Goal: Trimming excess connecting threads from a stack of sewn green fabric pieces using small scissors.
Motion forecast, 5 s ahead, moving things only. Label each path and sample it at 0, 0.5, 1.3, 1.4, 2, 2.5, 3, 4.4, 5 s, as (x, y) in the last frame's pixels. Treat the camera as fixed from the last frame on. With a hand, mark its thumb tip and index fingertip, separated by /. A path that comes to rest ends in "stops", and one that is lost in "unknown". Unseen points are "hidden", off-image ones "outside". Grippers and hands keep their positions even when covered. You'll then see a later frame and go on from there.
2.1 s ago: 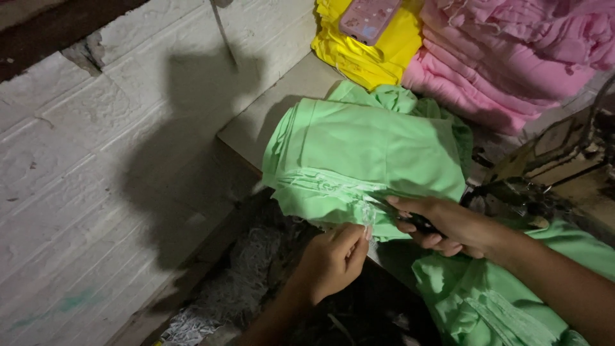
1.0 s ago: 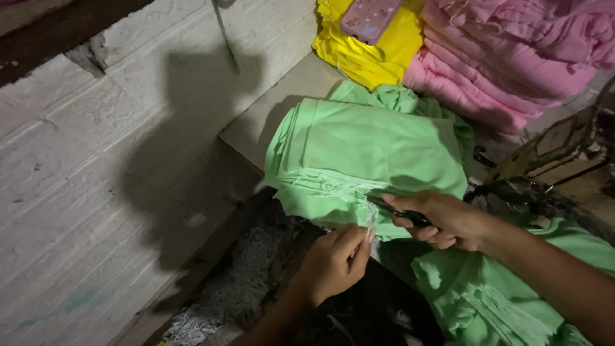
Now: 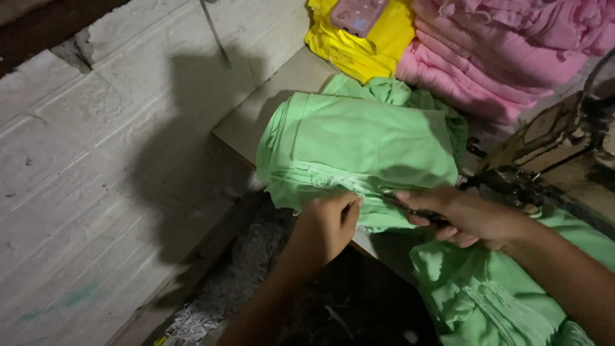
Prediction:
small black thread scissors: (415, 210) (404, 219) (387, 206) (387, 205) (393, 203) (385, 197) (379, 200) (361, 191) (368, 189)
left hand: (359, 204)/(354, 212) (356, 214)/(351, 214) (358, 218)/(355, 225) (359, 222)/(355, 229) (346, 195)/(341, 190) (344, 207)/(342, 205) (346, 208)/(344, 206) (325, 203)/(321, 205) (311, 177)/(307, 173)
right hand: (398, 190)/(428, 221) (390, 199)/(398, 225) (372, 188)/(398, 219) (373, 190)/(402, 218) (391, 183)/(400, 210) (379, 175)/(393, 210) (362, 176)/(384, 209) (346, 171)/(367, 201) (351, 168)/(372, 200)

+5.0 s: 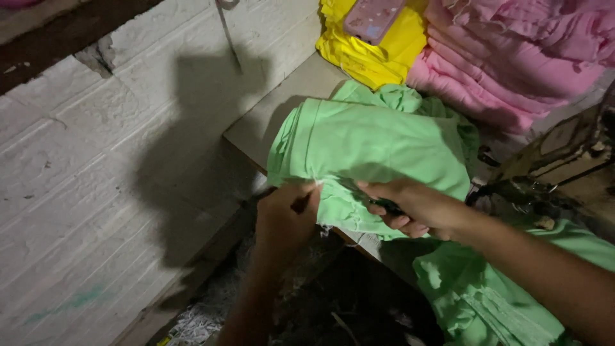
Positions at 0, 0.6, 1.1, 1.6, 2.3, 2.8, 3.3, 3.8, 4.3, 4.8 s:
small black thread scissors: (377, 201) (362, 199) (352, 201) (350, 202) (347, 204) (388, 181) (386, 215) (385, 212) (377, 209) (387, 194)
left hand: (319, 187)/(316, 183) (330, 216)/(326, 214) (334, 220)/(331, 222) (299, 199)/(296, 200) (319, 222)/(314, 223) (350, 195)/(333, 190) (335, 210)/(324, 228) (333, 220)/(316, 231) (336, 221)/(317, 232) (350, 234)/(334, 232)
right hand: (360, 179)/(381, 211) (349, 181)/(372, 212) (335, 185)/(363, 213) (336, 181)/(358, 213) (332, 180)/(354, 211) (375, 160)/(396, 198) (372, 195)/(401, 230) (371, 192)/(398, 225) (361, 192)/(387, 222) (376, 175)/(399, 210)

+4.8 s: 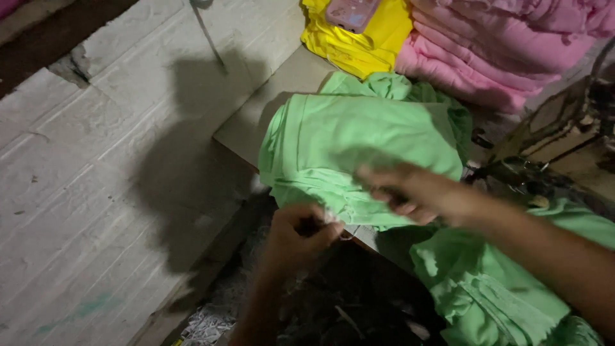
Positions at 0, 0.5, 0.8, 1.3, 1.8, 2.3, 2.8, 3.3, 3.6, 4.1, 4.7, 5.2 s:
small black thread scissors: (377, 185) (417, 162) (426, 163) (421, 176) (417, 175) (423, 145) (410, 173) (408, 183) (410, 183) (403, 191) (376, 205) (385, 200)
left hand: (343, 227)/(328, 226) (371, 190)/(350, 212) (351, 174)/(351, 178) (362, 192)/(363, 185) (352, 204)/(360, 183) (349, 179)/(346, 169) (336, 195)/(334, 189) (357, 243)/(342, 226) (360, 272)/(349, 271) (333, 203)/(330, 207) (351, 221)/(348, 218) (349, 224)/(346, 218)
right hand: (365, 165)/(390, 200) (402, 143)/(431, 181) (413, 145)/(442, 186) (407, 166)/(443, 197) (398, 186)/(404, 174) (419, 162)/(423, 136) (397, 193)/(403, 171) (394, 197)/(401, 176) (394, 203)/(397, 189) (387, 210)/(394, 185) (359, 191)/(388, 220) (366, 187)/(394, 213)

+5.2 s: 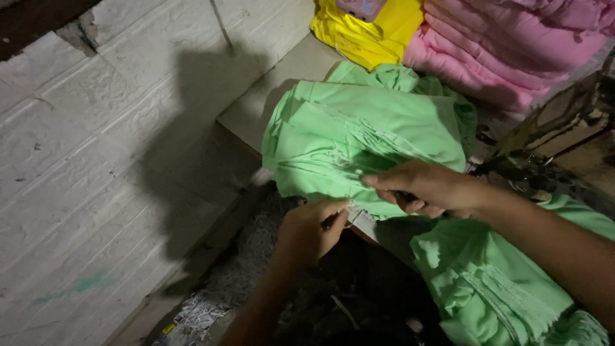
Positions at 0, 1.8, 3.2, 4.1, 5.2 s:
small black thread scissors: (388, 190) (385, 208) (384, 207) (396, 167) (376, 215)
left hand: (350, 213)/(348, 207) (322, 201)/(319, 188) (283, 201)/(290, 222) (317, 204)/(307, 199) (326, 212)/(322, 216)
right hand: (370, 176)/(397, 204) (366, 202)/(389, 221) (364, 178)/(370, 215) (364, 150)/(396, 194) (358, 201)/(388, 235)

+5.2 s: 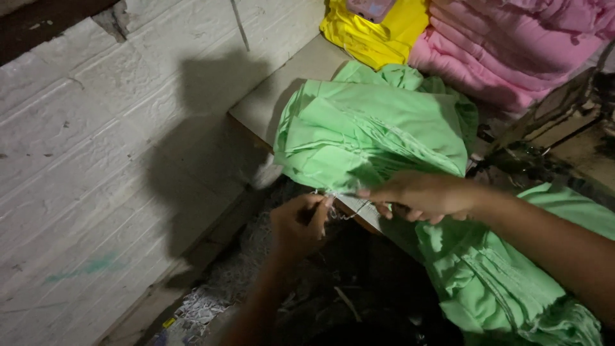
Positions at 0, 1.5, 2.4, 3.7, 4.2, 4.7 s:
small black thread scissors: (381, 202) (411, 180) (402, 161) (406, 163) (405, 176) (396, 182)
left hand: (332, 201)/(327, 205) (338, 192)/(339, 192) (365, 197)/(355, 181) (364, 174)/(356, 167) (356, 180)/(349, 185) (373, 193)/(366, 194)
right hand: (364, 188)/(391, 222) (397, 160)/(399, 200) (380, 143)/(394, 178) (383, 147)/(395, 174) (385, 162)/(390, 192) (374, 168)/(390, 196)

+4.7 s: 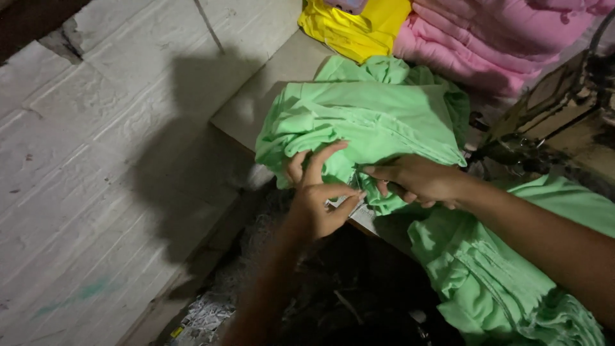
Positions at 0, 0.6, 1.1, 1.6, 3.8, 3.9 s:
small black thread scissors: (389, 184) (391, 185) (377, 184) (450, 182) hidden hidden
large stack of sewn green fabric: (357, 142) (360, 142) (359, 142) (364, 146) (567, 273) (561, 283)
left hand: (366, 197)/(358, 199) (368, 198)/(368, 199) (378, 203)/(374, 209) (307, 101)/(319, 102) (602, 193)/(597, 173) (562, 180)/(551, 161)
right hand: (365, 170)/(384, 197) (367, 177)/(390, 200) (359, 178)/(378, 199) (428, 207)/(434, 221) unknown

